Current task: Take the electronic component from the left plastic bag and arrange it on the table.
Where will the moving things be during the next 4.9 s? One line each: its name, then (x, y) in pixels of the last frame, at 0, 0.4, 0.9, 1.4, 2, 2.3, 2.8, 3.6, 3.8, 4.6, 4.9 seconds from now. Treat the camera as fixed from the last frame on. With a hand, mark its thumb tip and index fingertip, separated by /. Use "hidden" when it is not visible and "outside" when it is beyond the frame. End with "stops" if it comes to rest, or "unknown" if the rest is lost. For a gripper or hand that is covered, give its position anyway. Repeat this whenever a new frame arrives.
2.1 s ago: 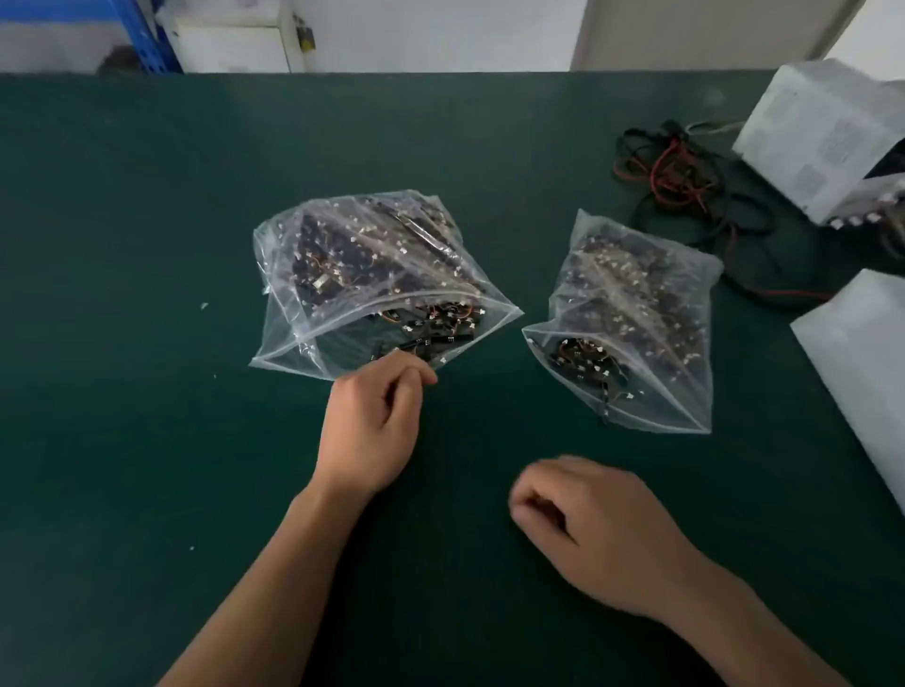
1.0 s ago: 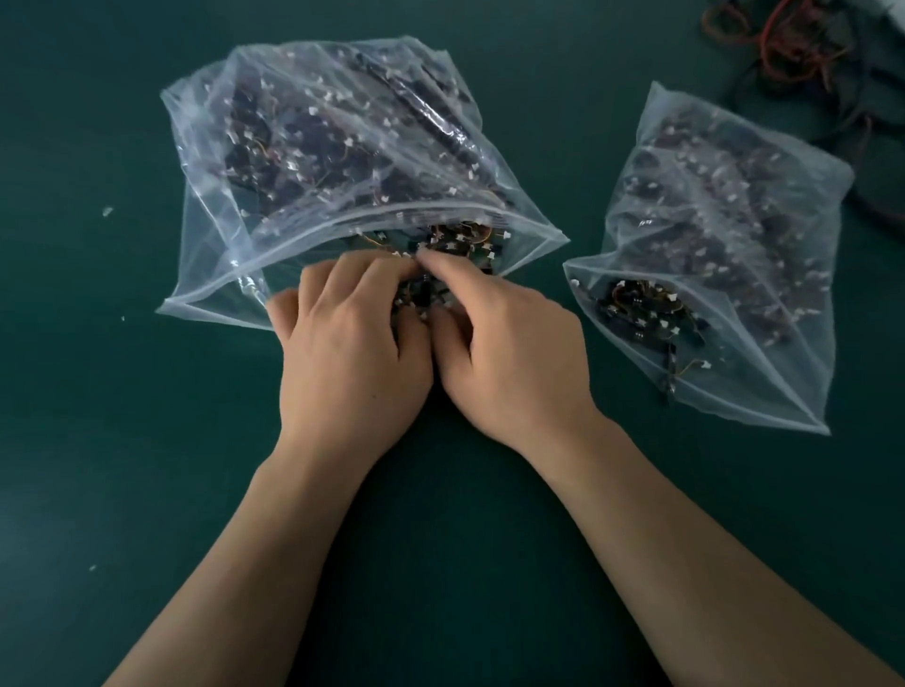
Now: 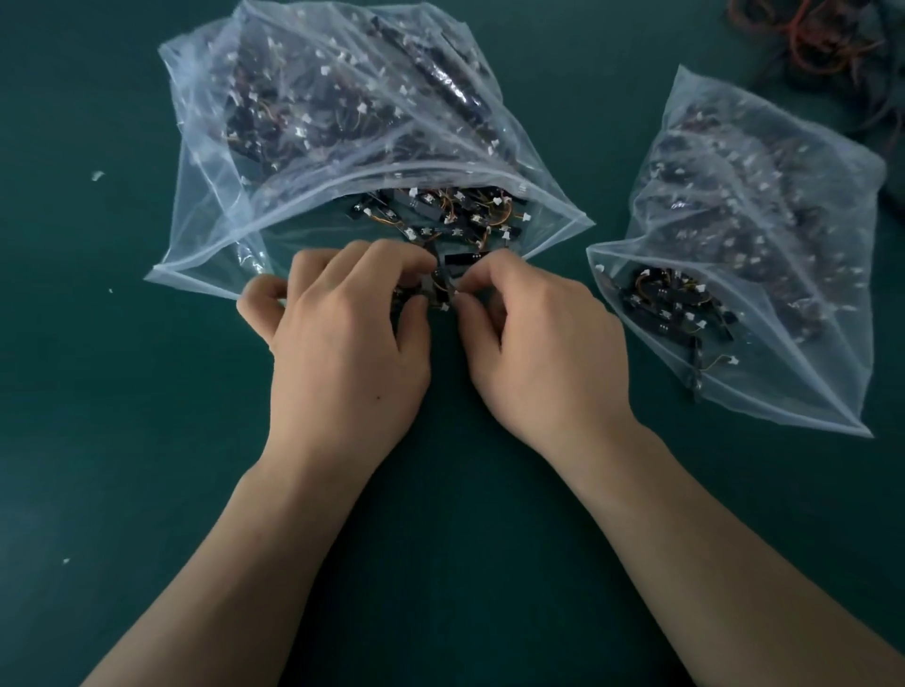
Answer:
large clear bag of components: (353, 149) (353, 149) (353, 149) (363, 158) (368, 146) (371, 149) (372, 169) (370, 215) stops
smaller clear bag of components: (749, 252) (749, 252) (749, 252) (749, 252) (749, 252) (749, 252) (749, 252) (749, 252) (749, 252) (755, 241) (758, 226)
black circuit strip with orange wire: hidden hidden (493, 383) (467, 433) (467, 433) (467, 433) (467, 433) (467, 433) (467, 433) hidden hidden
black circuit strip with orange wire: hidden hidden (497, 330) (488, 374) (486, 369) (488, 367) (477, 382) (477, 382) (477, 382) hidden hidden
left hand: (405, 300)/(426, 269) (423, 312)/(443, 251) (432, 328)/(452, 281) (412, 273)/(416, 219) (454, 172)/(372, 107) (453, 217)/(384, 150) (435, 221)/(419, 166) (432, 336)/(445, 328) (431, 333)/(442, 332) (511, 429)/(528, 391) (509, 429)/(527, 394)
right hand: (458, 293)/(462, 292) (480, 293)/(484, 298) (513, 359)/(507, 359) (494, 378)/(489, 373) (491, 372)/(489, 372) (491, 370)/(490, 372) (499, 368)/(495, 351) (557, 369)/(558, 332) (547, 373)/(555, 346) (670, 318)/(659, 290) (668, 274)/(672, 271)

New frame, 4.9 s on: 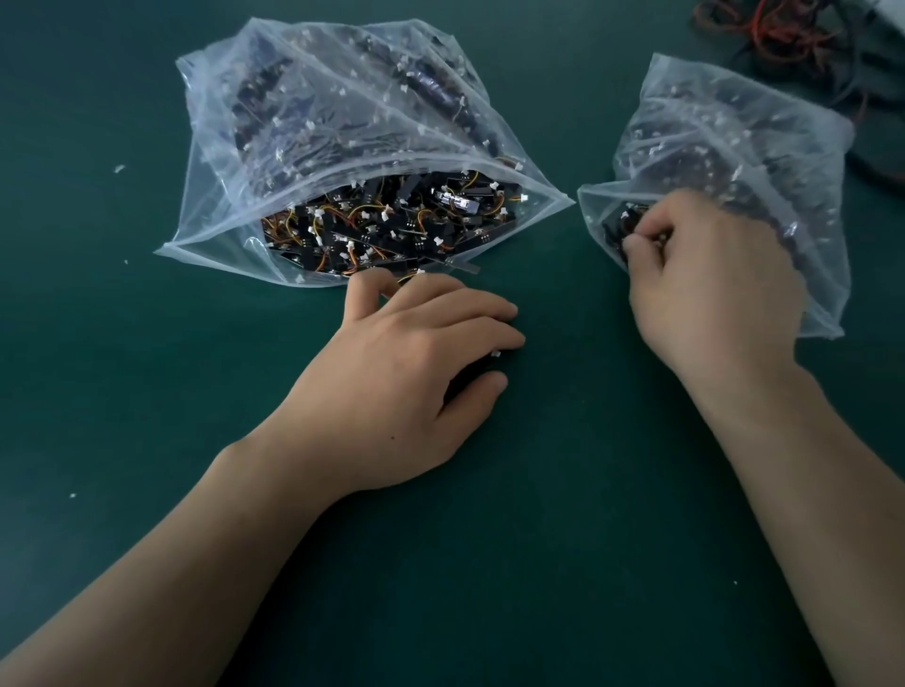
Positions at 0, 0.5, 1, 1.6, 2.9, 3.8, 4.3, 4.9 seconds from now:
smaller clear bag of components: (730, 187) (728, 184) (724, 181) (714, 170) (714, 177) (712, 184) (724, 187) (709, 206)
left hand: (495, 371)/(513, 343) (566, 327)/(581, 279) (584, 304)/(581, 259) (590, 323)/(592, 283) (595, 327)/(611, 292) (592, 322)/(599, 298) (472, 304)/(505, 289) (369, 305)/(434, 272)
right hand: (645, 232)/(650, 230) (635, 246)/(624, 219) (661, 234)/(632, 219) (643, 252)/(654, 214) (636, 245)/(673, 239) (649, 232)/(632, 240) (570, 277)/(589, 238) (506, 357)/(507, 304)

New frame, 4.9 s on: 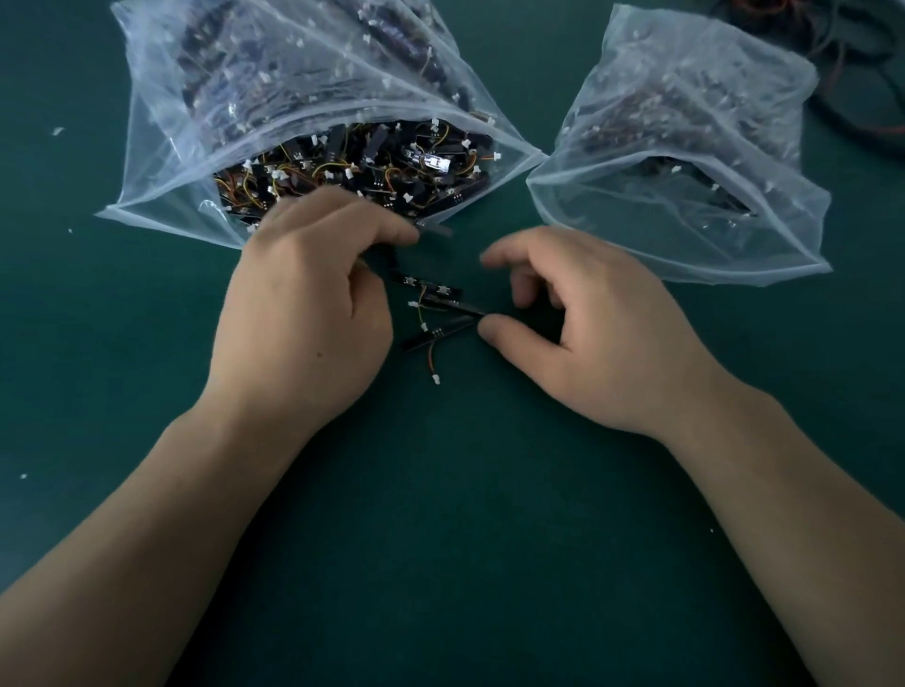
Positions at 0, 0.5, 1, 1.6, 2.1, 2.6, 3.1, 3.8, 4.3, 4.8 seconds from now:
black circuit strip with orange wire: (437, 333) (432, 347) (434, 357) (417, 404) stops
black circuit strip with orange wire: (454, 306) (444, 340) (453, 349) (478, 351) (472, 339) (464, 371) (493, 299) (519, 300) (507, 298) (500, 297)
black circuit strip with yellow wire: (427, 286) (427, 286) (450, 327) (465, 342) (454, 328) (451, 365) (485, 275) (479, 328) stops
black circuit strip with yellow wire: hidden hidden hidden (416, 282) (413, 296) (409, 344) (421, 369) (421, 369) (421, 368) hidden
left hand: (337, 268)/(405, 233) (368, 289)/(412, 260) (372, 285)/(425, 252) (387, 278)/(427, 255) (381, 288)/(429, 265) (381, 289)/(437, 277) (386, 313)/(407, 306) (388, 308)/(425, 323) (428, 323)/(450, 316) (422, 296)/(425, 285)
right hand: (482, 318)/(483, 265) (466, 344)/(464, 310) (459, 381)/(458, 329) (505, 332)/(515, 338) (476, 350)/(483, 339) (472, 377)/(480, 373) (504, 317)/(500, 310) (519, 306)/(475, 283) (507, 289)/(485, 267) (526, 296)/(485, 274)

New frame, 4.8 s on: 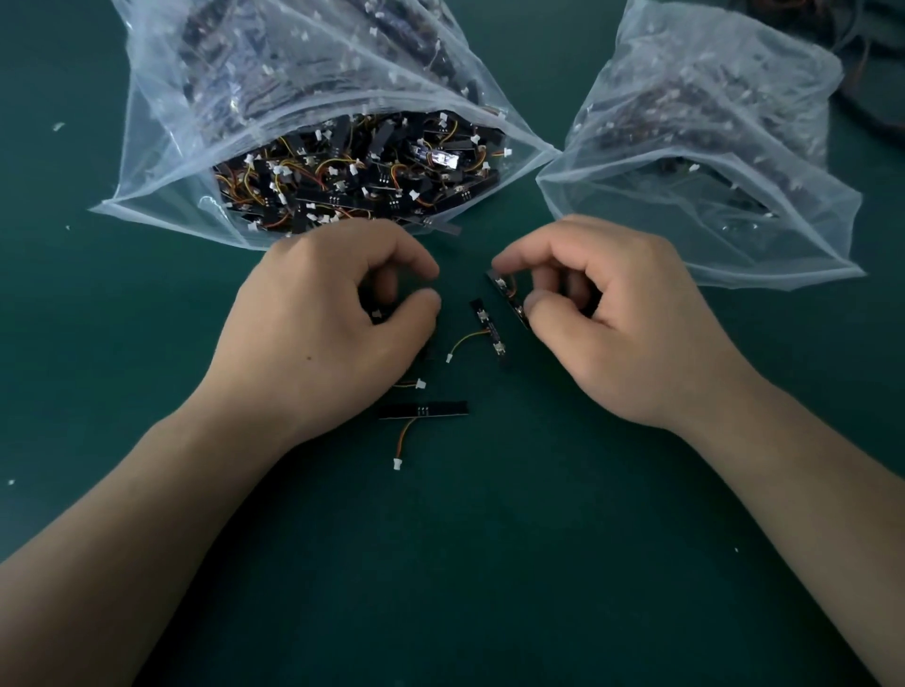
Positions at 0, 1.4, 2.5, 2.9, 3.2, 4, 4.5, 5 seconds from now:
black circuit strip with orange wire: (511, 297) (499, 288) (498, 283) (498, 283) (498, 283) (511, 288) (501, 274) (482, 280)
black circuit strip with yellow wire: (489, 330) (489, 330) (493, 305) (493, 306) (489, 305) (474, 280) stops
black circuit strip with yellow wire: hidden (412, 306) (422, 321) (425, 313) (418, 297) (418, 292) stops
left hand: (429, 296)/(432, 284) (375, 284)/(419, 281) (372, 301)/(441, 312) (438, 320)/(427, 291) (403, 307)/(431, 262) (413, 317)/(438, 248) (418, 305)/(432, 251) (427, 314)/(433, 254)
right hand: (538, 297)/(495, 274) (509, 298)/(498, 306) (498, 312)/(506, 323) (508, 307)/(513, 326) (517, 305)/(494, 320) (539, 293)/(524, 278) (515, 291)/(518, 285) (496, 302)/(514, 306)

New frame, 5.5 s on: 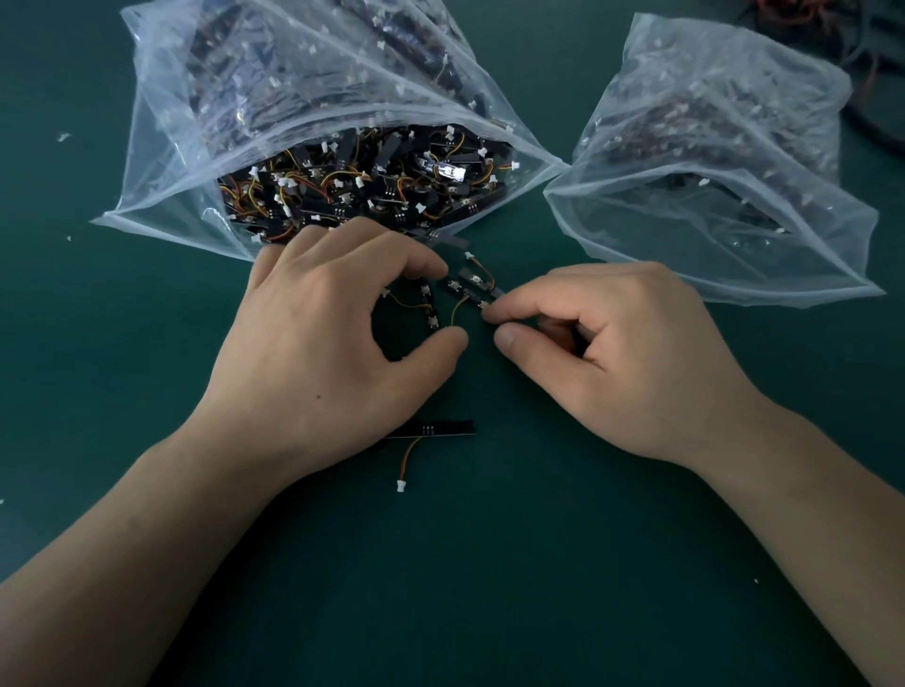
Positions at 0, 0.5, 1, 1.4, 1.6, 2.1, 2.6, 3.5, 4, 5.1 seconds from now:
black circuit strip with orange wire: (428, 428) (428, 428) (428, 428) (428, 428) (428, 428) (428, 428) (428, 428) (544, 257) (528, 285) (500, 295)
black circuit strip with orange wire: (482, 285) (481, 283) (489, 291) (489, 299) (490, 299) (490, 298) (482, 299) (479, 306) (479, 306) (467, 293)
black circuit strip with yellow wire: (468, 295) (445, 323) (448, 309) (448, 305) (442, 303) stops
left hand: (461, 328)/(445, 274) (408, 290)/(422, 291) (428, 297)/(422, 302) (428, 289)/(420, 297) (430, 288)/(421, 296) (420, 314)/(434, 254) (406, 312)/(427, 248) (368, 289)/(397, 281) (369, 312)/(394, 321) (479, 357)/(501, 326)
right hand: (504, 326)/(487, 322) (503, 328)/(473, 307) (511, 315)/(524, 327) (495, 328)/(521, 344) (493, 329)/(518, 342) (493, 329)/(517, 339) (495, 334)/(494, 325) (576, 266)/(577, 293) (553, 281)/(570, 296) (515, 316)/(528, 318)

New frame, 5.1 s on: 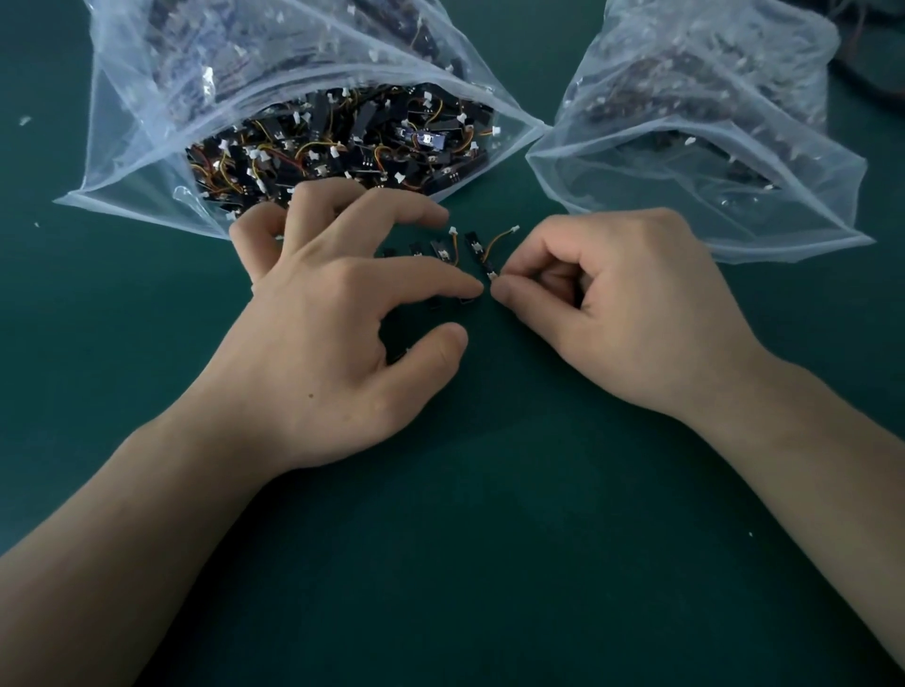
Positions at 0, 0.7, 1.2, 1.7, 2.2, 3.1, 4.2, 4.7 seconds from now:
black circuit strip with orange wire: hidden hidden (400, 396) (464, 240) (458, 254) (442, 265) (523, 261) (526, 258)
left hand: (461, 324)/(484, 294) (455, 324)/(482, 278) (344, 246)/(390, 208) (442, 276)/(446, 281) (448, 272)/(443, 305) (446, 263)/(415, 296) (382, 228)/(413, 202) (388, 234)/(422, 226)
right hand: (499, 284)/(512, 286) (500, 269)/(505, 282) (432, 392)/(450, 383) (493, 260)/(508, 275) (482, 274)/(489, 282) (488, 263)/(491, 265) (560, 253)/(565, 263) (540, 257)/(542, 251)

